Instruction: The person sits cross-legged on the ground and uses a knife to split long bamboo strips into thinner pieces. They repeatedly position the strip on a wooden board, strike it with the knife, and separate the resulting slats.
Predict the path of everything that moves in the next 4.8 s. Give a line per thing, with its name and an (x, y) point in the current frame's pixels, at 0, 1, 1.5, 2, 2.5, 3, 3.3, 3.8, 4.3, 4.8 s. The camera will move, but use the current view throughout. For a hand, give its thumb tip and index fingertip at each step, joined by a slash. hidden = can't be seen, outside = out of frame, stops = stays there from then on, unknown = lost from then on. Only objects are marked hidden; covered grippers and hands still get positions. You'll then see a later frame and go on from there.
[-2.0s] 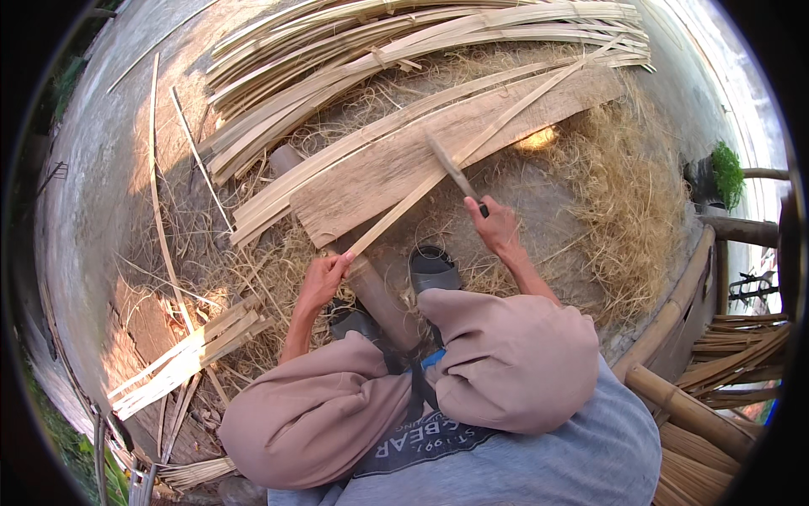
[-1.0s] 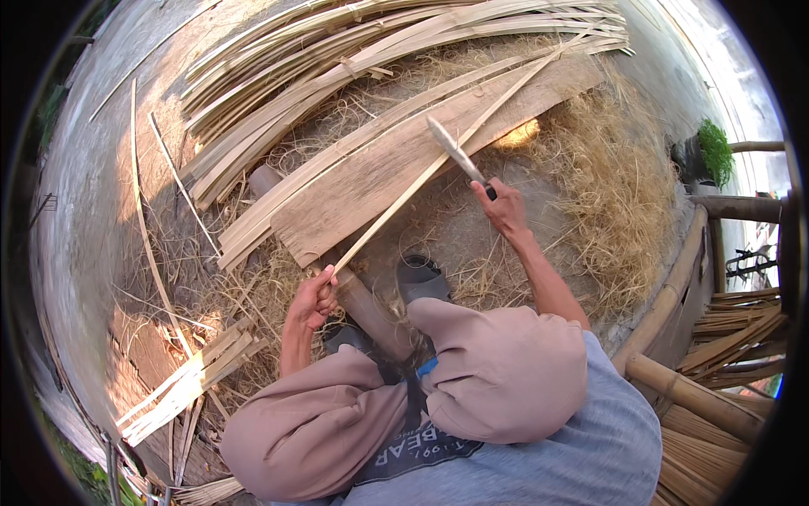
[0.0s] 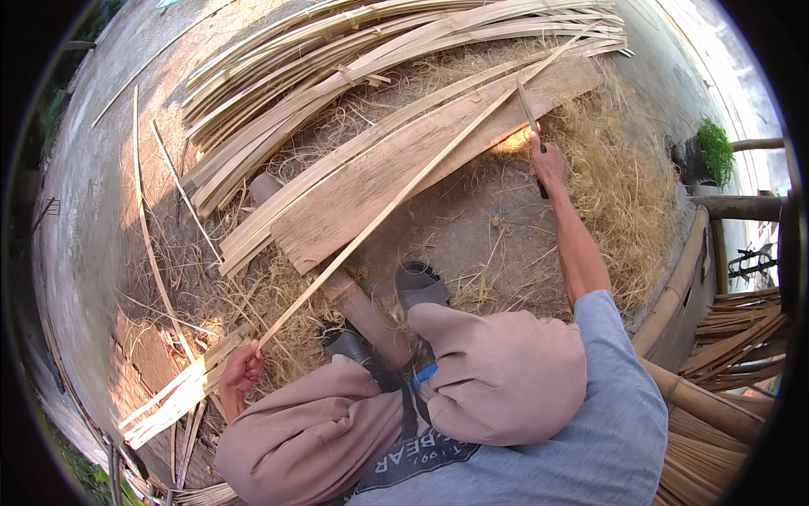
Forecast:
black-handled knife: (533, 128) (403, 213) (470, 169) (313, 308) (372, 229) (370, 244) (369, 248) (399, 189) (339, 325) (399, 212)
long thin bamboo strip: (432, 164) (427, 163) (419, 155) (421, 151) (437, 137) stops
left hand: (253, 341)/(258, 354) (317, 294)/(310, 310) (303, 277)/(293, 281) (415, 175)/(400, 168) (439, 138)/(433, 137) (445, 141)/(433, 135) (448, 143)/(438, 137) (445, 139)/(434, 130) (444, 140)/(437, 140) (445, 139)/(437, 144)
right hand: (530, 136)/(538, 161) (426, 224)/(452, 228) (466, 185)/(484, 204) (375, 321)/(374, 317) (385, 270)/(388, 267) (395, 271)/(395, 271) (398, 281)/(394, 269) (405, 256)/(406, 258) (376, 313)/(369, 300) (401, 264)/(401, 261)

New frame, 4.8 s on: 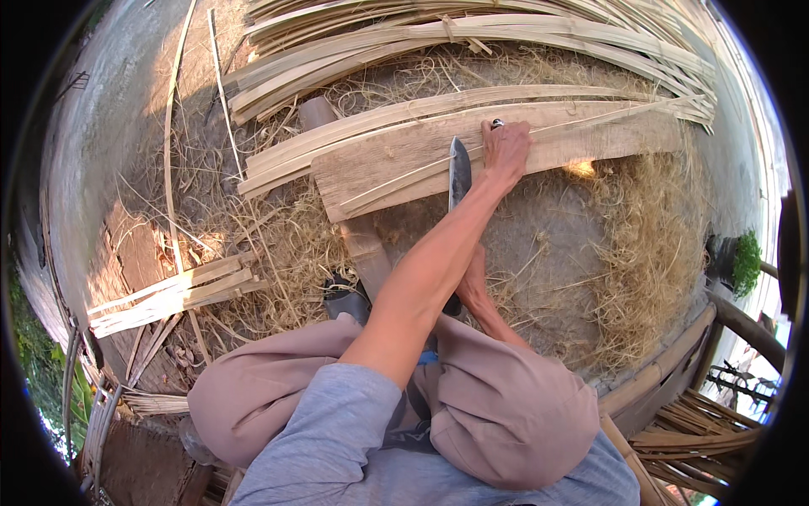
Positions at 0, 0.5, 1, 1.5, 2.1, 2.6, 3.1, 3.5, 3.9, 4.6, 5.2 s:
black-handled knife: (459, 190) (367, 256) (442, 206) (405, 227) (377, 245) (467, 178) (467, 183) (464, 192) (417, 220) (377, 245) (370, 251)
left hand: (533, 137)/(523, 139) (528, 138)/(518, 137) (515, 165)/(532, 117) (511, 168)/(530, 124) (527, 163)/(530, 118) (520, 134)/(522, 131) (521, 137)/(523, 133) (521, 145)/(525, 143) (525, 142)/(523, 142) (527, 134)/(521, 137) (521, 133)/(510, 118)
right hand: (442, 243)/(441, 238) (393, 284)/(396, 266) (448, 241)/(445, 241) (421, 262)/(428, 247) (398, 275)/(403, 267) (460, 231)/(456, 231) (444, 253)/(443, 252) (446, 253)/(446, 245) (415, 274)/(419, 254) (401, 284)/(402, 263) (432, 282)/(435, 267)

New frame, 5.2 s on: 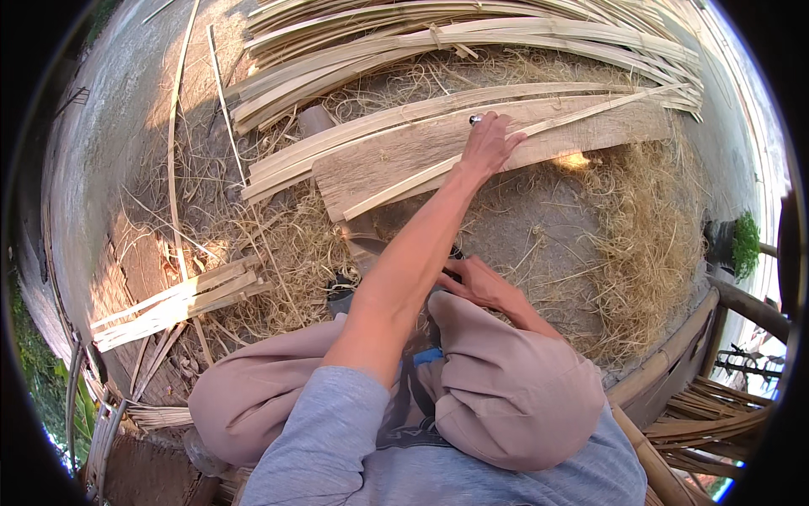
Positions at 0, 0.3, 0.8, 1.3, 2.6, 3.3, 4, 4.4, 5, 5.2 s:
black-handled knife: (377, 248) (585, 212) (466, 198) (549, 177) (584, 167) (532, 173) (502, 183) (489, 187) (528, 169) (444, 205)
long thin bamboo strip: (518, 134) (528, 137) (534, 151) (516, 164) (491, 173) (466, 176) (460, 178) (452, 178) (454, 184) (443, 181)
left hand: (519, 132)/(507, 119) (417, 179)/(409, 147) (404, 218)/(389, 241) (355, 228)/(337, 251) (310, 260)/(300, 252) (336, 248)/(335, 232) (382, 219)/(382, 203) (328, 253)/(329, 235) (321, 266)/(313, 269) (328, 262)/(315, 268)
right hand: (437, 278)/(439, 263) (569, 218)/(570, 220) (476, 228)/(493, 238) (545, 201)/(550, 223) (579, 172)/(574, 199) (538, 199)/(548, 214) (514, 211)/(531, 217) (504, 213)/(520, 224) (528, 191)/(536, 213) (460, 234)/(482, 237)

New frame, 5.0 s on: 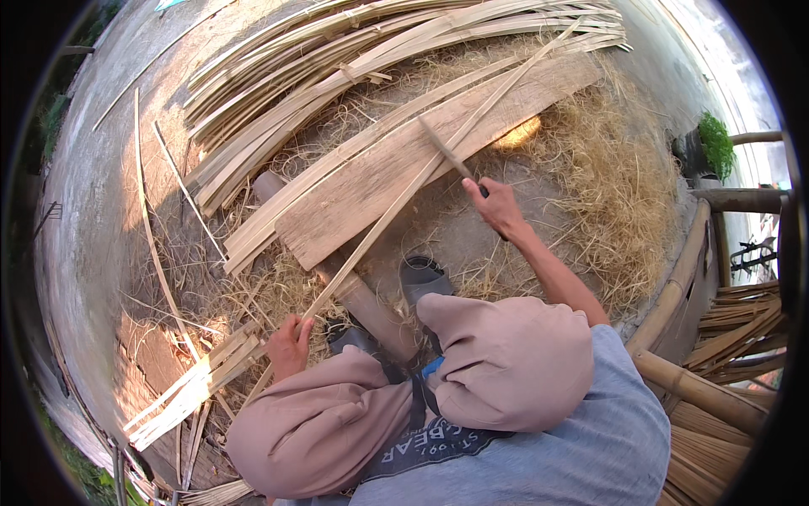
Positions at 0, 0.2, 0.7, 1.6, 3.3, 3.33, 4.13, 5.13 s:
black-handled knife: (458, 163) (393, 228) (519, 131) (444, 163) (373, 263) (379, 247) (489, 133) (382, 251)
long thin bamboo strip: (398, 205) (385, 207) (393, 219) (375, 215) (363, 238) (362, 236) (348, 263) (348, 259)
left hand: (308, 322)/(303, 327) (311, 316)/(303, 326) (286, 362)/(278, 364) (315, 301)/(311, 288) (325, 304)/(315, 320) (325, 305)/(315, 322) (297, 356)/(293, 375) (328, 296)/(321, 281)
right hand: (465, 183)/(483, 199) (416, 248)/(440, 243) (516, 136)/(529, 159) (448, 198)/(467, 208) (407, 240)/(432, 240) (417, 228)/(441, 231) (495, 158)/(508, 176) (415, 252)/(439, 252)

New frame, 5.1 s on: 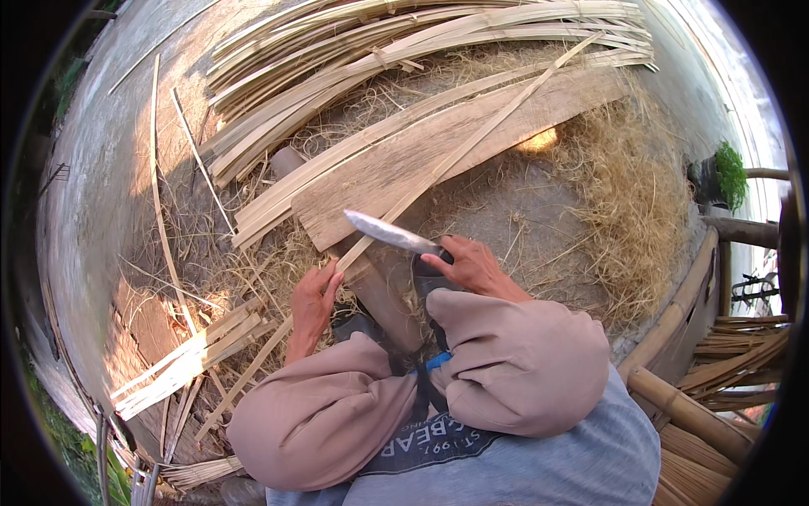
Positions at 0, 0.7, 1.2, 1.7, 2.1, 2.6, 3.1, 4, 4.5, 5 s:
black-handled knife: (401, 238) (532, 147) (501, 136) (463, 163) (443, 177) (403, 217) (476, 144) (454, 153) (505, 135) (482, 152)
long thin bamboo strip: (365, 242) (371, 238) (362, 233) (364, 232) (350, 250) (350, 248) (348, 247) (335, 261) (341, 281) (335, 259)
left hand: (340, 277)/(334, 261) (283, 333)/(280, 320) (313, 310)/(298, 283) (347, 255)/(346, 246) (315, 287)/(314, 279) (327, 286)/(317, 295) (332, 273)/(324, 282) (293, 320)/(284, 331) (304, 298)/(297, 286) (338, 256)/(329, 285)
right hand: (434, 242)/(457, 246) (506, 163)/(518, 185) (512, 145)/(519, 170) (480, 188)/(498, 200) (465, 196)/(486, 208) (426, 225)/(446, 232) (493, 168)/(514, 186) (471, 176)/(492, 191) (504, 146)/(514, 171) (475, 182)/(492, 198)

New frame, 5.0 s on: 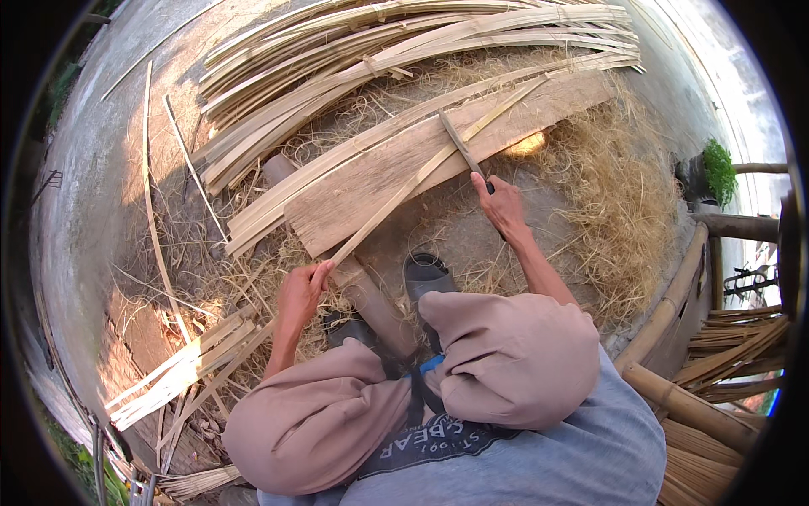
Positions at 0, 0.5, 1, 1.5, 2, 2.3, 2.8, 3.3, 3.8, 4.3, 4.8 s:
black-handled knife: (469, 158) (431, 181) (452, 169) (531, 143) (497, 144) (502, 135) (501, 135) (529, 145) (466, 151) (445, 191) (409, 227)
long thin bamboo strip: (326, 267) (304, 287) (316, 284) (309, 297) (306, 295) (304, 302) (311, 301) (313, 279) (326, 271) (317, 282) (322, 270)
left hand: (329, 264)/(321, 293) (284, 304)/(282, 330) (308, 290)/(305, 313) (305, 304)/(302, 324) (301, 304)/(292, 319) (298, 312)/(292, 325) (302, 313)/(299, 310) (304, 294)/(303, 282) (332, 276)/(322, 264) (311, 289)/(308, 309) (324, 272)/(315, 285)
right hand: (463, 188)/(480, 203) (464, 182)/(484, 199) (473, 179)/(491, 194) (517, 152)/(527, 177) (490, 171)/(508, 191) (494, 161)/(510, 179) (512, 151)/(523, 174) (513, 158)/(522, 181) (475, 176)/(490, 194) (448, 200)/(448, 212) (426, 238)/(437, 251)

